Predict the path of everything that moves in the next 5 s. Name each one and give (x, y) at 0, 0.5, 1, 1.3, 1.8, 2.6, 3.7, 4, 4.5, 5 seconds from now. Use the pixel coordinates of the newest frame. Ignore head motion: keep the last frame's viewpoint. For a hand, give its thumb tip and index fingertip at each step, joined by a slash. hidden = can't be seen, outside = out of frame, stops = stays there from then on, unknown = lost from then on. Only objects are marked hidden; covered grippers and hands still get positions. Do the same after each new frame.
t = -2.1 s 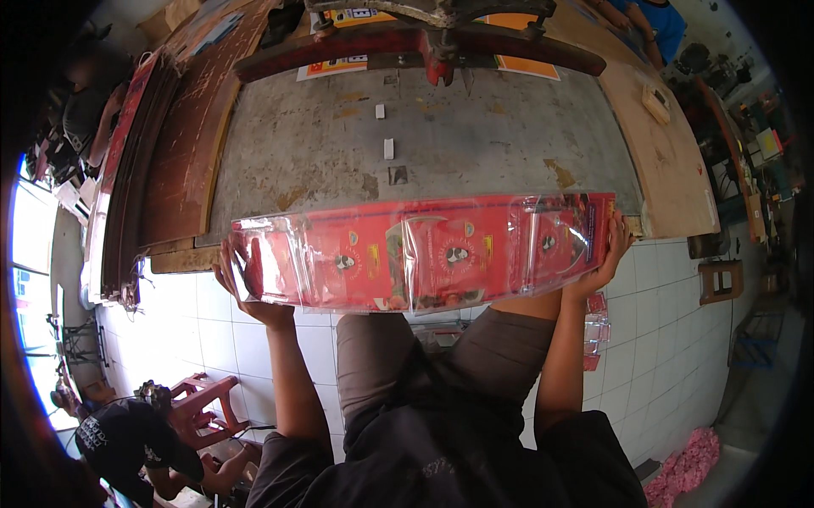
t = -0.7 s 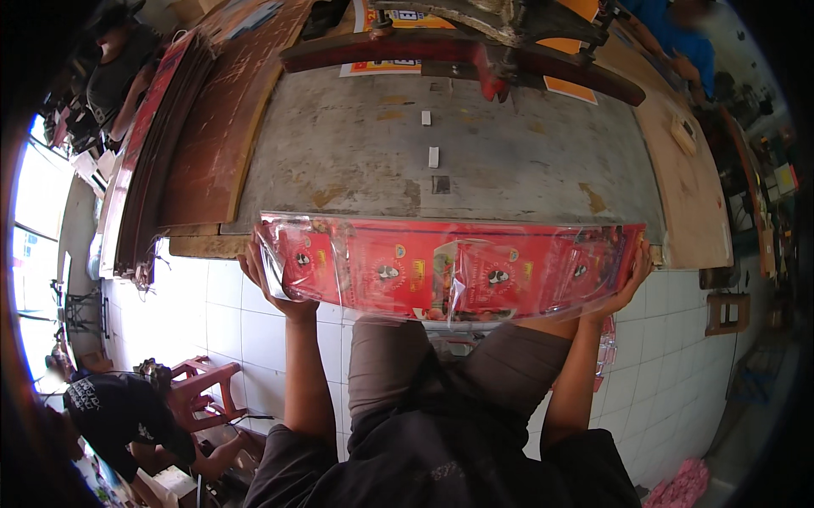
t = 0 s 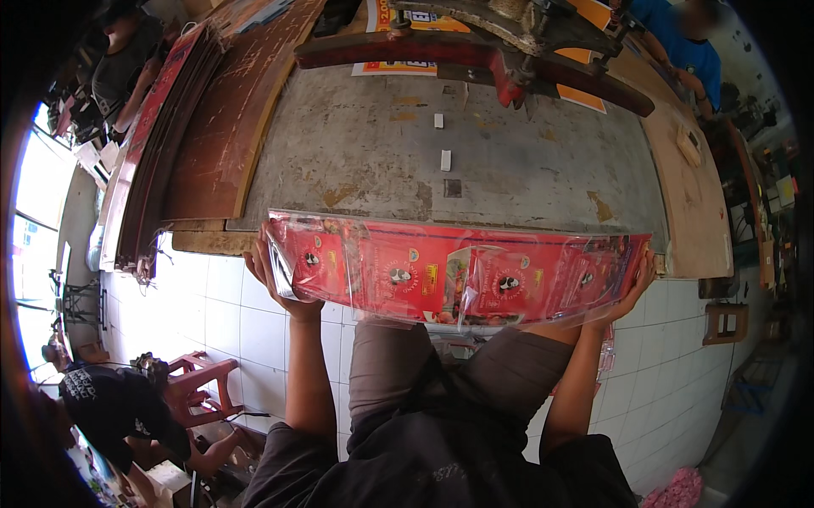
left hand: (323, 256)/(264, 235) (322, 256)/(268, 232) (320, 259)/(267, 232) (320, 256)/(266, 232) (319, 253)/(264, 230) (315, 249)/(260, 233) (306, 267)/(267, 254) (299, 275)/(262, 267) (298, 277)/(263, 272) (292, 269)/(260, 250)
right hand: (610, 271)/(645, 255) (609, 267)/(645, 255) (607, 272)/(645, 256) (606, 269)/(644, 256) (606, 266)/(642, 256) (605, 265)/(645, 254) (618, 292)/(634, 261) (628, 303)/(640, 282) (635, 308)/(644, 291) (632, 293)/(650, 275)

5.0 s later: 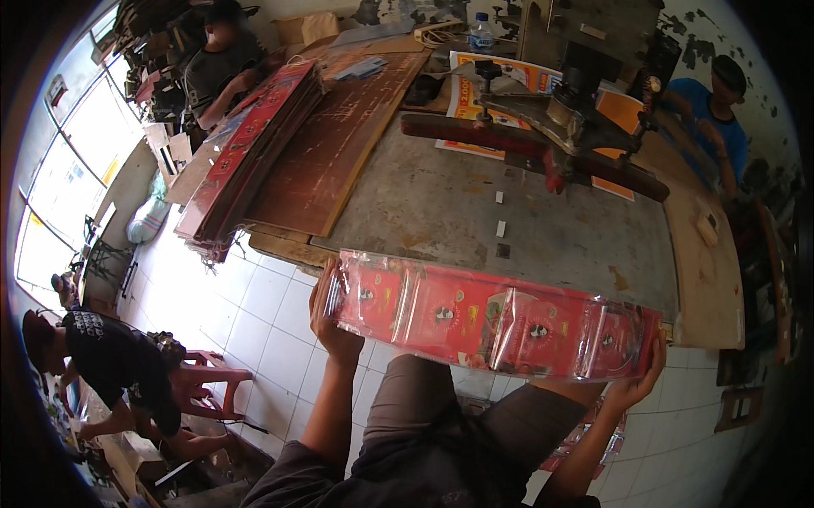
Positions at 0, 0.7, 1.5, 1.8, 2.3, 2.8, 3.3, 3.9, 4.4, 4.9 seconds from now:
left hand: (358, 292)/(336, 269) (370, 288)/(347, 264) (378, 288)/(349, 263) (377, 286)/(350, 263) (379, 285)/(352, 263) (376, 288)/(357, 266) (378, 289)/(352, 266) (382, 291)/(347, 263) (387, 294)/(345, 263) (389, 295)/(345, 263)
right hand: (641, 356)/(658, 339) (622, 339)/(651, 328) stops

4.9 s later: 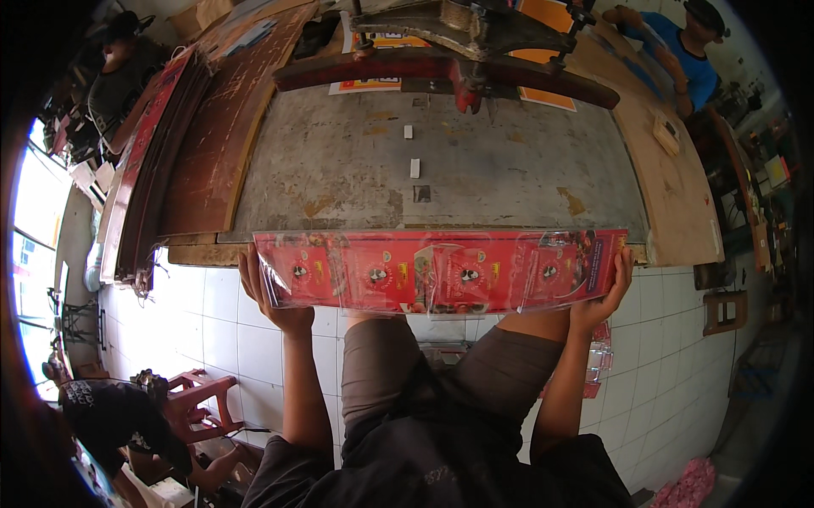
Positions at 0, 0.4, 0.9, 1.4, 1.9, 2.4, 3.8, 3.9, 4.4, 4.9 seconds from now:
long red printed card strip with clear plastic pockets: (432, 272) (433, 271) (432, 272) (433, 272) (433, 268) (425, 229) (429, 207) stops
left hand: (312, 272)/(258, 252) (311, 272)/(257, 252) (310, 271)/(260, 251) (311, 270)/(261, 251) (301, 275)/(264, 262) (248, 240)/(216, 234) (259, 204)/(240, 196) (258, 206)/(241, 199) (262, 205)/(244, 201) (242, 206)/(240, 200)
right hand: (587, 267)/(620, 254) (587, 266)/(620, 255) (586, 268)/(621, 254) (588, 267)/(620, 253) (593, 268)/(619, 254) (633, 242)/(665, 235) (620, 220)/(643, 201) (619, 222)/(641, 203) (617, 220)/(639, 207) (637, 224)/(646, 204)

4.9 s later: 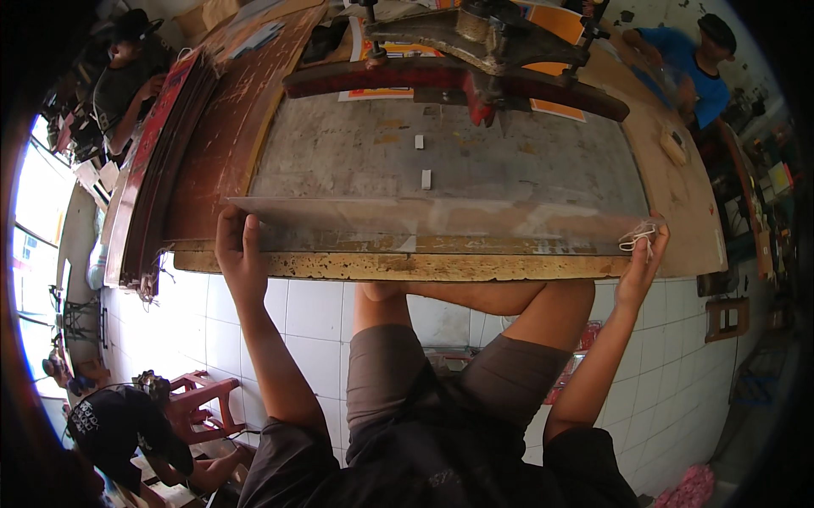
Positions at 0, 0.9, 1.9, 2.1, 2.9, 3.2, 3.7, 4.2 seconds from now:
long red printed card strip with clear plastic pockets: (439, 221) (452, 240) (439, 225) (439, 226) (443, 407) (549, 384) (699, 403) hidden
left hand: (251, 214)/(248, 206) (225, 190)/(233, 172) (234, 209)/(230, 188) (235, 205)/(234, 186) (193, 371)/(190, 291) (410, 434)/(422, 320) (464, 355)/(462, 307) (355, 297)/(331, 261)
right hand: (643, 236)/(652, 215) (669, 221)/(640, 216) (667, 230)/(648, 233) (667, 227)/(649, 232) (658, 380)/(674, 323) (728, 415)/(728, 403) (714, 444)/(723, 439) (510, 385)/(515, 372)

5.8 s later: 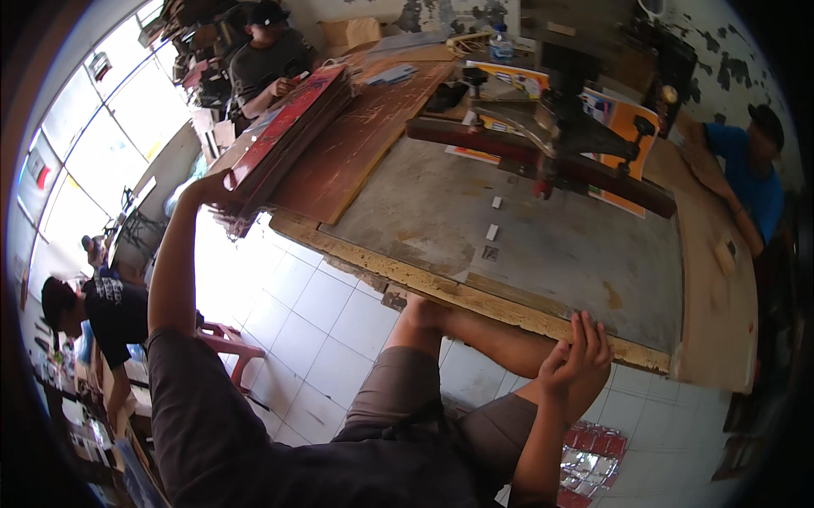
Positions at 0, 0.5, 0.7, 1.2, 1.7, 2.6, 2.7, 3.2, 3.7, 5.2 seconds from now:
long red printed card strip: (287, 117) (281, 120) (283, 120) (283, 120) (284, 127) (275, 141) (275, 140) (272, 137) (268, 142) (558, 419)
left hand: (243, 202)/(232, 180) (245, 203)/(235, 170) (246, 203)/(234, 160) (248, 205)/(239, 170) (253, 217)/(242, 180) (246, 246)/(225, 200) (245, 246)/(226, 200) (236, 222)/(223, 190) (229, 222)/(223, 210) (338, 417)/(345, 410)
right hand: (568, 341)/(577, 316) (574, 342)/(583, 317) (575, 342)/(585, 317) (574, 342)/(584, 317) (573, 341)/(584, 317) (573, 342)/(584, 319) (572, 341)/(583, 319) (574, 340)/(584, 317) (575, 340)/(586, 317) (689, 421)/(688, 367)

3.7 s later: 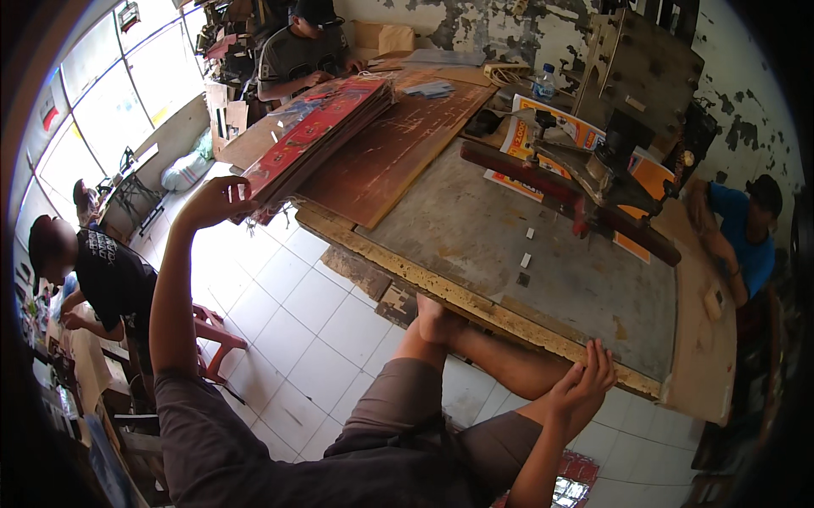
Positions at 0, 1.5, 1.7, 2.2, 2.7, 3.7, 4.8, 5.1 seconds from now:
long red printed card strip: (313, 131) (570, 427) (586, 468) (565, 409) (521, 360) (514, 368) stops
left hand: (253, 206)/(245, 192) (359, 424)/(366, 417) (436, 403)/(447, 397) (539, 330)/(549, 310) (511, 336)/(525, 310) (509, 327)/(522, 300) stops
right hand: (583, 363)/(592, 344) (681, 432)/(680, 388) outside/(697, 505) (541, 483)/(547, 470) (499, 437)/(489, 421) (561, 322)/(578, 293) stops

